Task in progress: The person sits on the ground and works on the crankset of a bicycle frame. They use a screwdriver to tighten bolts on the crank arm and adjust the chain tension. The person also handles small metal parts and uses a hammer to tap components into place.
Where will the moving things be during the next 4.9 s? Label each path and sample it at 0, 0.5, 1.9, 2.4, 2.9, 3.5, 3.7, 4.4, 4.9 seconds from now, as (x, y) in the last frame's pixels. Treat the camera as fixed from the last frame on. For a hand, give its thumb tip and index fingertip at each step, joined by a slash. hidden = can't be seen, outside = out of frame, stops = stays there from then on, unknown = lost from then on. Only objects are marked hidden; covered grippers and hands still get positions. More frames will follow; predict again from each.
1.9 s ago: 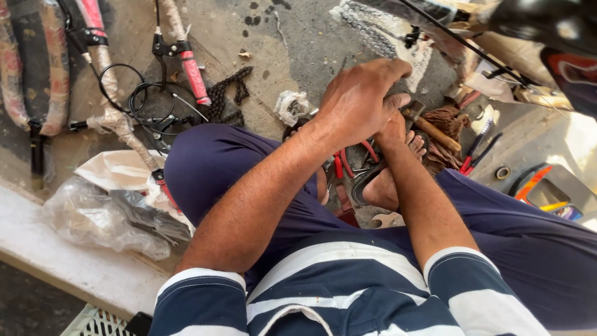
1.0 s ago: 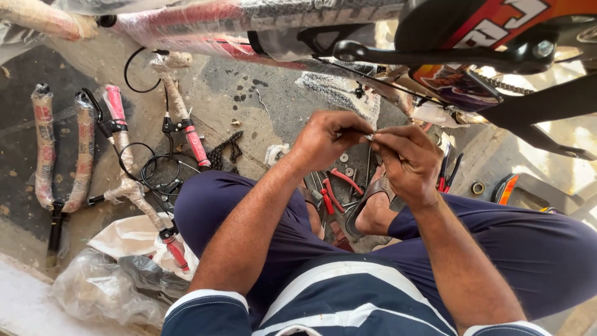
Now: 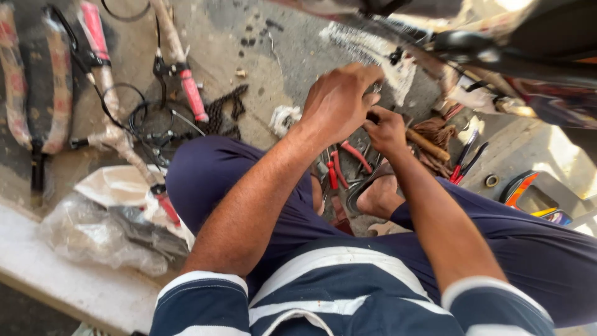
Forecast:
small metal bolt: (407, 125) (410, 124) (428, 104) (399, 95) (399, 93) (426, 140) (438, 140) (442, 146) (444, 150)
small metal nut: hidden hidden hidden hidden hidden (430, 144) (445, 143) (450, 149) (452, 151)
left hand: (375, 98)/(376, 79) (405, 127)/(416, 117) (422, 119)/(434, 90) (401, 105)/(407, 79) (400, 104)/(407, 81) (425, 150)/(431, 120) (431, 144)/(435, 134) (437, 151)/(450, 137) (436, 159)/(439, 143)
right hand: (364, 121)/(365, 111) (417, 141)/(431, 136) (398, 128)/(402, 121) (371, 140)/(369, 134) (366, 150)/(367, 145) (430, 147)/(437, 140) (447, 152)/(453, 144) (450, 154)/(462, 151) (444, 162)/(461, 149)

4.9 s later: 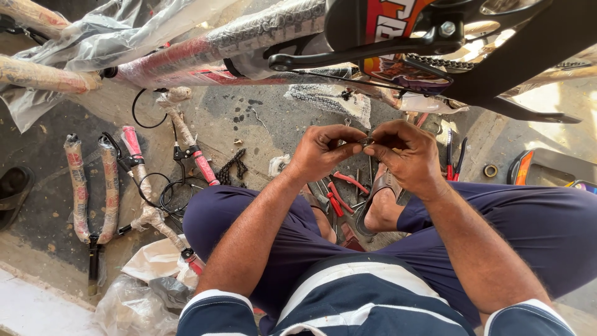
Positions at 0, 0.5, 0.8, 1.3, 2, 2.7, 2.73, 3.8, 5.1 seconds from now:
black and orange chain guard: (438, 33) (438, 33) (438, 33) (438, 33) (369, 30) outside outside (364, 17) outside
small metal bolt: (366, 142) (364, 147) (359, 147) (328, 122) (298, 74) (297, 64) (298, 64) (297, 46) hidden
left hand: (362, 150)/(364, 139) (361, 152)/(364, 141) (355, 151)/(356, 143) (334, 122)/(327, 121) (285, 85)/(297, 68) (290, 71)/(300, 61) (291, 69)/(302, 58) (286, 49)/(301, 36) (298, 42)/(306, 33)
right hand: (367, 150)/(375, 137) (367, 149)/(372, 142) (367, 151)/(365, 144) (335, 144)/(340, 135) (250, 44)/outside (465, 15)/outside (469, 12)/outside (231, 22)/outside outside

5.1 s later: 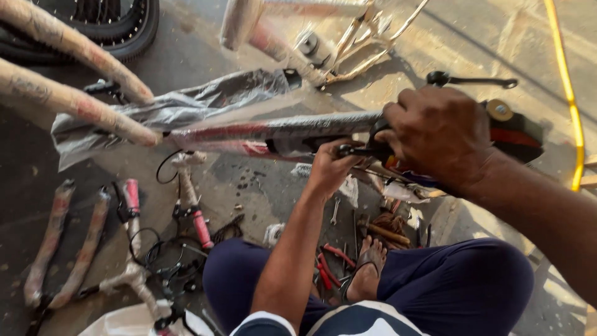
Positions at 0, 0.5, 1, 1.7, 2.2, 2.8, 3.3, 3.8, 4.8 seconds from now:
left hand: (362, 154)/(365, 149) (365, 158)/(367, 148) (365, 156)/(369, 148) (366, 152)/(374, 153) (372, 152)/(378, 148) (368, 151)/(371, 147) (368, 156)/(371, 147) (362, 154)/(364, 142) (348, 141)/(350, 132)
right hand: (377, 138)/(411, 129) (381, 145)/(411, 129) (386, 145)/(416, 128) (386, 144)/(414, 126) (388, 142)/(418, 123) (388, 140)/(416, 122) (388, 141)/(417, 123) (407, 118)/(413, 120) (405, 115)/(418, 125)

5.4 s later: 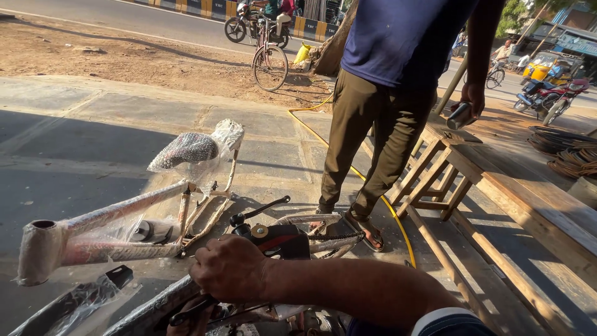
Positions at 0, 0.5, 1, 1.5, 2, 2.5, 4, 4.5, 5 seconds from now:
black and orange chain guard: (271, 245) (266, 254) (251, 256) (241, 273) (255, 263) (246, 257) (269, 257) (259, 266) (259, 264)
left hand: (205, 306)/(205, 296) (216, 306)/(216, 298) (211, 306)/(211, 295) (219, 307)/(216, 298) (209, 309)/(208, 301) (201, 296)/(205, 289) (220, 314)/(225, 307) (196, 321)/(201, 314) (196, 313)/(196, 298)
right hand: (197, 271)/(220, 272) (196, 288)/(214, 277) (187, 289)/(206, 276) (204, 303)/(219, 276) (194, 288)/(209, 285) outside outside outside outside/(209, 310)

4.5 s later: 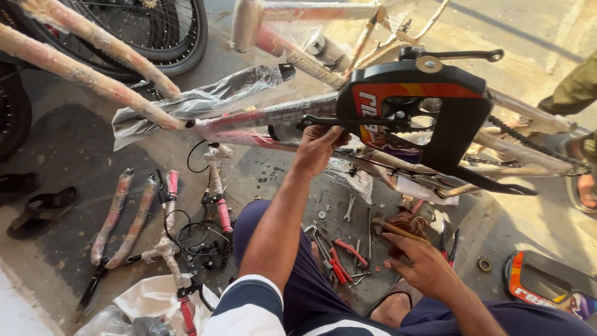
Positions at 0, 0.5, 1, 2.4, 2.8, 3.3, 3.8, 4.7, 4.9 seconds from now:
black and orange chain guard: (415, 117) (423, 104) (421, 112) (413, 110) (417, 111) (408, 114) (384, 110) (405, 118) (404, 118)
left hand: (337, 127)/(343, 126) (340, 122)/(346, 111) (344, 125)/(356, 106) (332, 127)/(335, 117) (340, 130)/(342, 122) (330, 127)/(332, 113) (334, 127)/(337, 123) (337, 125)/(341, 125) (339, 124)/(342, 127)
right hand: (388, 263)/(384, 231) (358, 133)/(359, 101) (338, 86)/(372, 77) (330, 91)/(364, 75) (337, 88)/(367, 73) (340, 74)/(363, 79) (402, 210)/(405, 199) (468, 194)/(468, 193) (465, 194)/(466, 193)

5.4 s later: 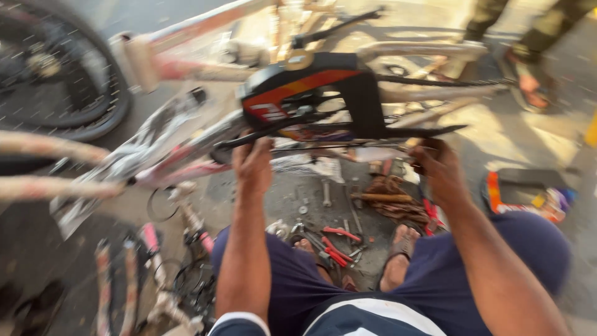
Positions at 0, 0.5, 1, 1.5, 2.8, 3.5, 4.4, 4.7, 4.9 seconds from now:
black and orange chain guard: (312, 98) (302, 103) (303, 104) (317, 97) (296, 105) (319, 118) hidden hidden hidden
left hand: (263, 140)/(261, 133) (256, 138)/(261, 135) (260, 142)/(262, 137) (263, 140)/(269, 137) (255, 136)/(249, 122) (278, 156)/(264, 143) (315, 162)/(305, 151) (312, 161)/(303, 150) (305, 156)/(296, 148)
right hand: (418, 147)/(418, 144) (417, 124)/(421, 119) (419, 126)/(424, 119) (419, 122)/(428, 115) (411, 112)/(412, 113) (415, 124)/(412, 131) (342, 232)/(338, 225) (332, 218)/(338, 217) (339, 222)/(336, 215)

